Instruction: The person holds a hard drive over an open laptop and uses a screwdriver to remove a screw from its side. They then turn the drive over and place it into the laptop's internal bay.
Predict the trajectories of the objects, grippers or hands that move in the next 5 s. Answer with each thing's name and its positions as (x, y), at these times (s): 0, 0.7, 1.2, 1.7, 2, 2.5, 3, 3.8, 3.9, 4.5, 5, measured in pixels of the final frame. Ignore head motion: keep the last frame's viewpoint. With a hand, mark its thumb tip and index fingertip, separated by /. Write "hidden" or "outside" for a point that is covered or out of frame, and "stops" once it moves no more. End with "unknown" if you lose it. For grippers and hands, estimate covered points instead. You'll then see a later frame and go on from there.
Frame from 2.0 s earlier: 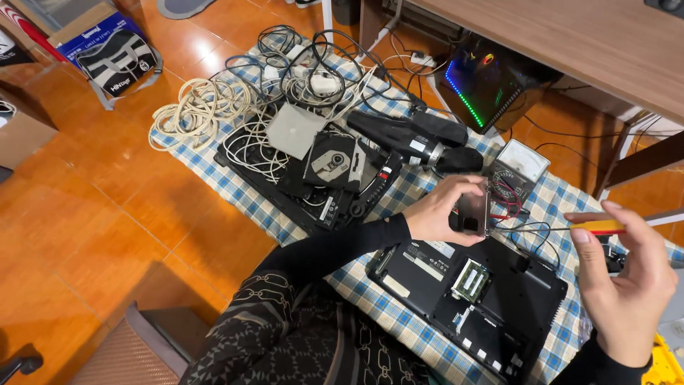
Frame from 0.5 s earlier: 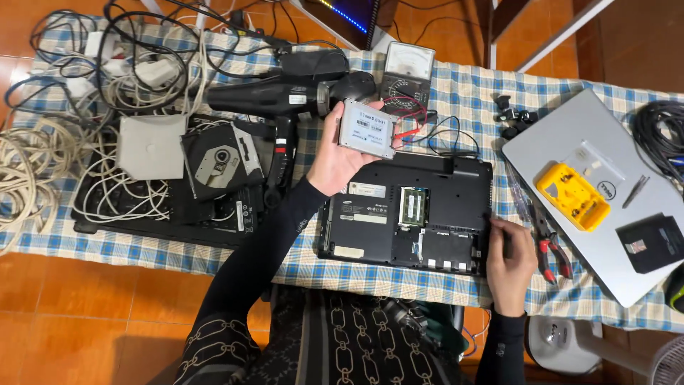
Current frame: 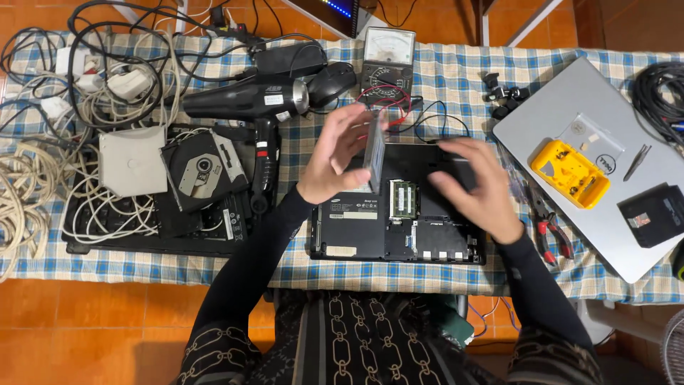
silver hard drive in metal caddy: (375, 152) (408, 181) (408, 186) (405, 187) (404, 187) (411, 179) (403, 190) (402, 191) (401, 192) (405, 190) (409, 188)
left hand: (367, 176)/(362, 108) (399, 218)/(405, 159) (393, 224)/(402, 169) (387, 226)/(396, 159) (387, 228)/(394, 158) (392, 216)/(412, 174) (399, 210)/(402, 162) (393, 240)/(405, 154) (389, 249)/(404, 159) (392, 239)/(406, 158) (393, 230)/(406, 156)
right hand: (434, 177)/(444, 144) (401, 220)/(414, 145) (400, 212)/(413, 147) (398, 214)/(411, 153) (397, 213)/(410, 151) (414, 201)/(421, 149) (411, 202)/(404, 159) (396, 216)/(414, 153) stops

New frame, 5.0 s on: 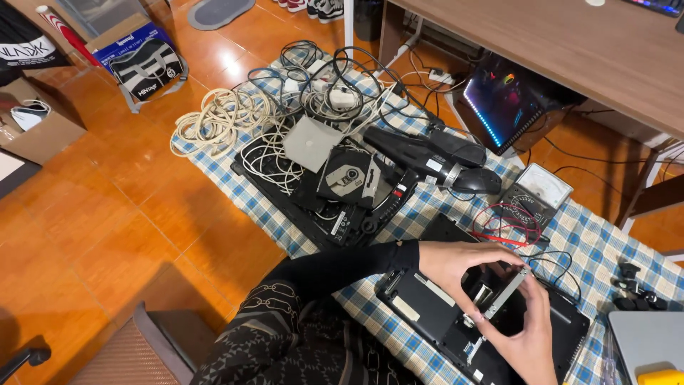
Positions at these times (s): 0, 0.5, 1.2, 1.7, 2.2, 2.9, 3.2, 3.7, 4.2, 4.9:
silver hard drive in metal caddy: (506, 294) (505, 297) (509, 298) (504, 296) (502, 297) (498, 296) (499, 297) (504, 290) (501, 238) (500, 215)
left hand: (473, 318)/(524, 265) (472, 320)/(523, 268) (477, 319)/(531, 266) (470, 318)/(522, 268) (471, 320)/(521, 269) (468, 317)/(517, 266) (467, 317)/(518, 266) (474, 316)/(522, 260) (493, 261)/(497, 203) (490, 210)/(506, 198)
right hand: (477, 316)/(527, 270) (475, 316)/(525, 273) (480, 318)/(530, 275) (478, 318)/(523, 274) (478, 319)/(525, 275) (476, 319)/(520, 274) (475, 318)/(520, 273) (482, 317)/(525, 268) (524, 317)/(550, 292) outside

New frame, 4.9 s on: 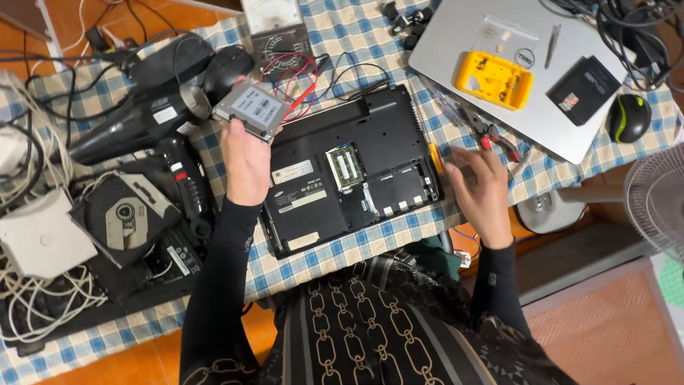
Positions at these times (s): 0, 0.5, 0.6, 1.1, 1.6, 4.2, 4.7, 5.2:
silver hard drive in metal caddy: (252, 109) (279, 111) (283, 115) (279, 117) (262, 100) (273, 106) (275, 111) (286, 114)
yellow and red screwdriver: (434, 153) (450, 153) (469, 151) (547, 156) (237, 153) hidden hidden hidden
left hand: (234, 122)/(241, 84) (298, 138)/(243, 83) (304, 142)/(248, 86) (308, 144)/(247, 85) (297, 130)/(231, 79) (309, 141)/(237, 79) (311, 144)/(242, 81) (318, 149)/(253, 85)
right hand: (445, 168)/(453, 150) (455, 168)/(468, 159) (469, 162)/(480, 157) (560, 157)/(563, 154) (195, 172)/(185, 164) unknown

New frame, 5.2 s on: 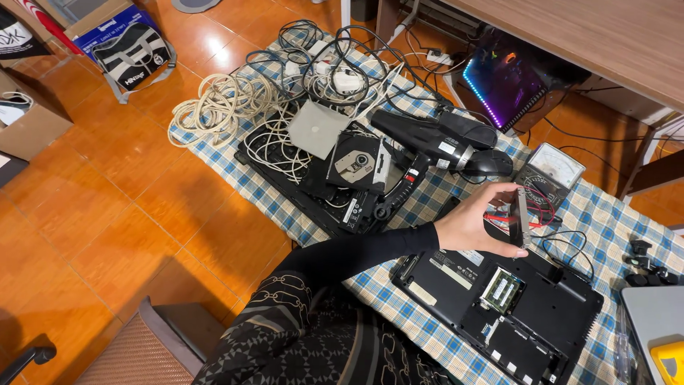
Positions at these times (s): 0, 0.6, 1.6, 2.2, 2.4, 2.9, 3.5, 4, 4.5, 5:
silver hard drive in metal caddy: (519, 219) (516, 275) (519, 259) (520, 260) (520, 259) (518, 258) (519, 258) (519, 258) (536, 260) (509, 244)
yellow and red screwdriver: hidden hidden outside outside outside outside outside outside outside (665, 326)
left hand: (515, 259)/(518, 186) (496, 299)/(532, 241) (500, 285)/(539, 232) (500, 286)/(539, 234) (499, 286)/(539, 235) (498, 285)/(539, 234) (498, 285)/(539, 233) (497, 281)/(539, 230) (514, 281)/(541, 223) (508, 275)/(515, 211)
right hand: (674, 362)/(672, 357) outside outside outside outside outside outside outside outside (682, 338)/(669, 327)

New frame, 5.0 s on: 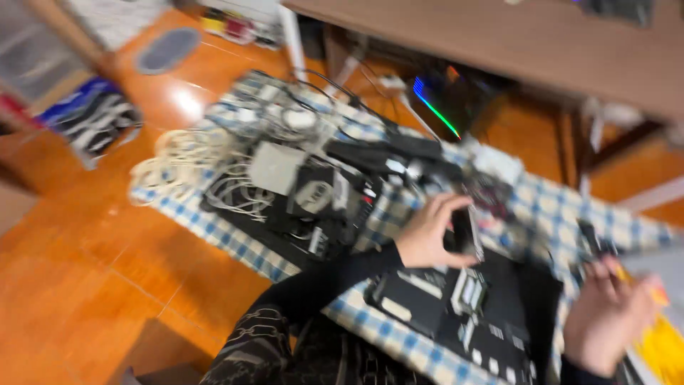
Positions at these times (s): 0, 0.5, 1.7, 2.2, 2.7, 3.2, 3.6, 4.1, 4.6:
silver hard drive in metal caddy: (468, 230) (483, 239) (486, 242) (486, 247) (486, 255) stops
left hand: (473, 260)/(467, 198) (481, 263)/(495, 207) (479, 267)/(500, 215) (479, 270)/(503, 221) (475, 282)/(506, 229) stops
right hand: (647, 289)/(635, 280) (664, 283)/(659, 280) (645, 292)/(648, 292) (639, 296)/(668, 295) (644, 300)/outside (650, 294)/outside (652, 294)/outside (664, 292)/outside (657, 292)/outside

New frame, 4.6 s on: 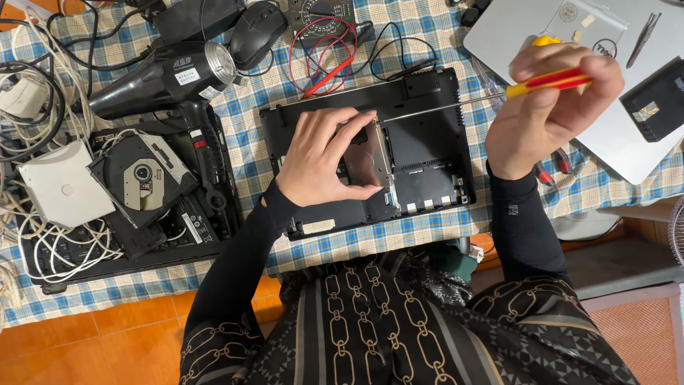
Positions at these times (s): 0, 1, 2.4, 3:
silver hard drive in metal caddy: (369, 155) (369, 153) (321, 102) (314, 97)
yellow and red screwdriver: (515, 91) (512, 91) outside outside
left hand: (375, 189)/(370, 114) (376, 186)/(372, 113) (346, 140)/(285, 79) (343, 132)/(281, 67)
right hand: (550, 93)/(590, 57) (546, 96)/(581, 59) outside outside

